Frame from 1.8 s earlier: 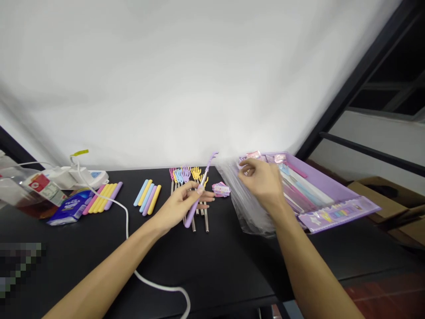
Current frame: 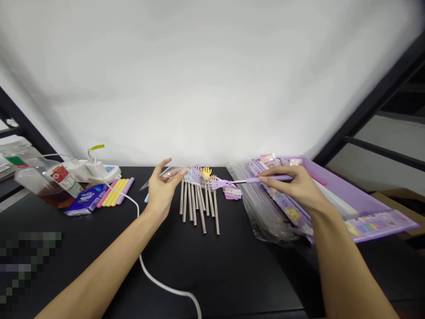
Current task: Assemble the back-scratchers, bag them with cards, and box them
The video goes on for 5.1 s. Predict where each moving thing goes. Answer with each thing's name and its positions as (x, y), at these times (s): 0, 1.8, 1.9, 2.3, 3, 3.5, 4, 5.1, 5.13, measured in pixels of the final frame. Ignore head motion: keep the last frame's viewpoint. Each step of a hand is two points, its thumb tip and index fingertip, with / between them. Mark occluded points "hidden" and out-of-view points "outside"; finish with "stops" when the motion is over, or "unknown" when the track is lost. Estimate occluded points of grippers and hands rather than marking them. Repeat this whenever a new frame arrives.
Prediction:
purple back-scratcher: (251, 180) (201, 182) (194, 180) (191, 179) (192, 180) (195, 180) (210, 216) (217, 265) (217, 265)
clear plastic bag: (171, 175) hidden (181, 175) (192, 181) (191, 180) (190, 176) (211, 216) (220, 261) (220, 261)
right hand: (258, 178)/(257, 179) (232, 198)/(227, 190) (226, 203)/(229, 196) (223, 201)/(230, 189) (227, 208)/(222, 207) (218, 204)/(222, 200) (232, 249)/(240, 244) (232, 192)/(230, 184) (232, 191)/(230, 183)

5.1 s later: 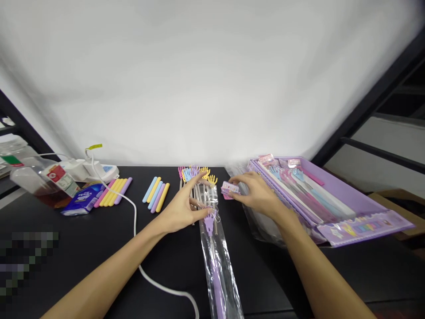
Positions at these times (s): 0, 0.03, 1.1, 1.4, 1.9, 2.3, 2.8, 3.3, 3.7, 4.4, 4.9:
small pink label card: (230, 188) (231, 185) (218, 183) (218, 179) (218, 182) (218, 182) (219, 183) (222, 183) (223, 180) (224, 179) (221, 186)
right hand: (230, 192)/(228, 184) (230, 191)/(228, 183) (226, 183)/(222, 181) (229, 181)/(223, 178) (225, 184)/(219, 176) (228, 183)/(219, 177) (231, 182)/(224, 180) (229, 181)/(229, 180) (232, 179)/(232, 179) (230, 177)/(232, 177) (227, 181)/(227, 180)

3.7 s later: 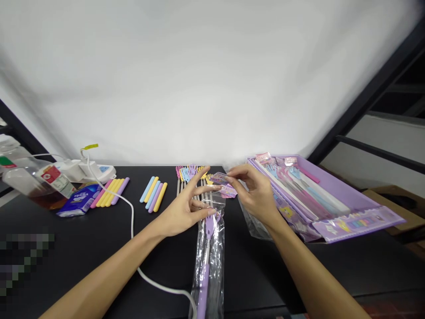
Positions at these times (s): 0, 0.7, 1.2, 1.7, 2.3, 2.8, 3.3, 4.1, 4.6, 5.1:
purple back-scratcher: (206, 266) (208, 265) (209, 266) (210, 266) (207, 264) (206, 263) (207, 262) (217, 209) (298, 178) (310, 192)
clear plastic bag: (209, 257) (212, 256) (213, 257) (213, 257) (211, 253) (210, 254) (210, 254) (217, 211) (297, 176) (310, 192)
small pink label card: (220, 179) (220, 178) (218, 184) (214, 187) (213, 184) (212, 186) (212, 189) (181, 167) (268, 131) (290, 161)
left hand: (217, 212)/(206, 166) (216, 212)/(205, 165) (217, 212)/(205, 167) (217, 209)/(205, 165) (215, 207)/(198, 164) (215, 204)/(198, 165) (215, 203)/(198, 165) (194, 176)/(176, 155) (257, 168)/(249, 152) (301, 190)/(294, 184)
right hand: (229, 178)/(228, 178) (227, 175)/(229, 176) (224, 180)/(223, 179) (222, 191)/(216, 182) (218, 187)/(218, 178) (215, 193)/(215, 181) (216, 189)/(217, 179) (212, 208)/(220, 197) (296, 170)/(293, 165) (299, 186)/(297, 182)

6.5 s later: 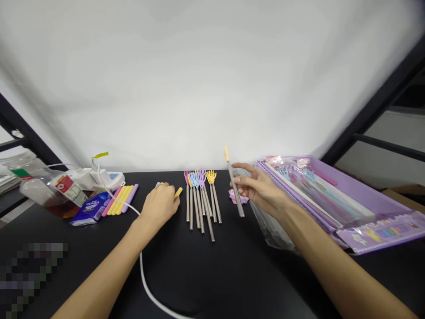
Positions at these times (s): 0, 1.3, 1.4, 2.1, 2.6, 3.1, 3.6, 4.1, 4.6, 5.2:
yellow-claw telescopic back-scratcher: (234, 183) (253, 188) (251, 191) (253, 190) (284, 174) (260, 183) (257, 188) (274, 184) (273, 193) (243, 189)
yellow handle grip: (175, 196) (198, 195) (198, 196) (213, 203) (245, 202) (245, 211) (247, 213) (260, 216) (261, 219) (216, 206)
left hand: (177, 194)/(174, 199) (203, 197)/(211, 191) (204, 198)/(212, 194) (221, 204)/(222, 203) (218, 201)/(220, 205) (215, 198)/(213, 213) (216, 200)/(214, 212) (216, 200)/(220, 204) (217, 200)/(221, 203) (224, 203)/(228, 198)
right hand: (233, 181)/(233, 168) (251, 176)/(261, 201) (247, 179)/(259, 204) (245, 175)/(248, 192) (293, 132)/(288, 175) (249, 148)/(266, 180) (255, 155)/(250, 168) (274, 135)/(284, 165) (253, 159)/(278, 180) (260, 154)/(254, 174)

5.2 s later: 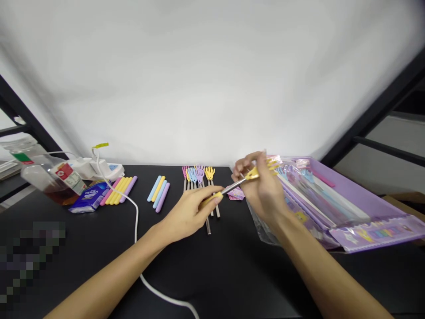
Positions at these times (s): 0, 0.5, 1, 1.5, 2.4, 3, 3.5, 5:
yellow-claw telescopic back-scratcher: (238, 183) (227, 181) (226, 179) (210, 171) (186, 173) (187, 175) (200, 177) (233, 172)
yellow handle grip: (211, 198) (184, 192) (157, 186) (130, 180) (73, 190) (65, 196) (107, 193) (191, 179)
left hand: (219, 197)/(223, 192) (207, 190)/(211, 181) (203, 188)/(202, 184) (189, 178)/(189, 174) (192, 173)/(198, 166) (192, 176)/(194, 172) (198, 181)/(196, 176) (202, 184)/(195, 182)
right hand: (256, 149)/(250, 169) (225, 176)/(230, 178) (231, 169)/(234, 174) (240, 165)/(244, 168) (264, 156)/(265, 159) (298, 143)/(291, 157) (291, 144)/(279, 161) (267, 152)/(254, 167)

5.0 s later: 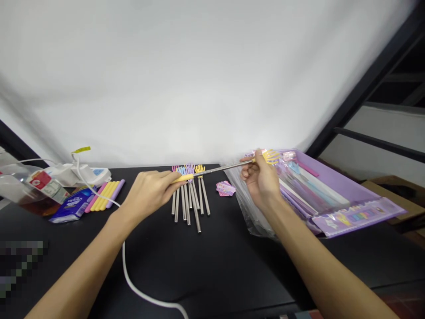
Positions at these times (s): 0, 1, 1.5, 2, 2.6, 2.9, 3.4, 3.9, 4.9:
yellow-claw telescopic back-scratcher: (219, 169) (181, 181) (190, 173) (187, 174) (210, 170) (211, 175) (228, 172) (221, 176) (202, 173)
yellow handle grip: (178, 179) (74, 210) (80, 195) (80, 195) (142, 187) (165, 185) (198, 181) (194, 184) (89, 197)
left hand: (189, 183)/(183, 182) (187, 178)/(190, 177) (177, 175)/(183, 174) (183, 177)/(186, 175) (179, 179)/(175, 176) (189, 182)/(183, 179) (198, 184)/(192, 181) (198, 186)/(194, 180) (181, 179)/(178, 177)
right hand: (250, 148)/(240, 163) (263, 144)/(254, 160) (276, 142)/(271, 154) (265, 144)/(259, 158) (270, 144)/(263, 159) (255, 149)/(249, 162) (246, 157)/(230, 168) (240, 155)/(233, 169) (290, 141)/(280, 157)

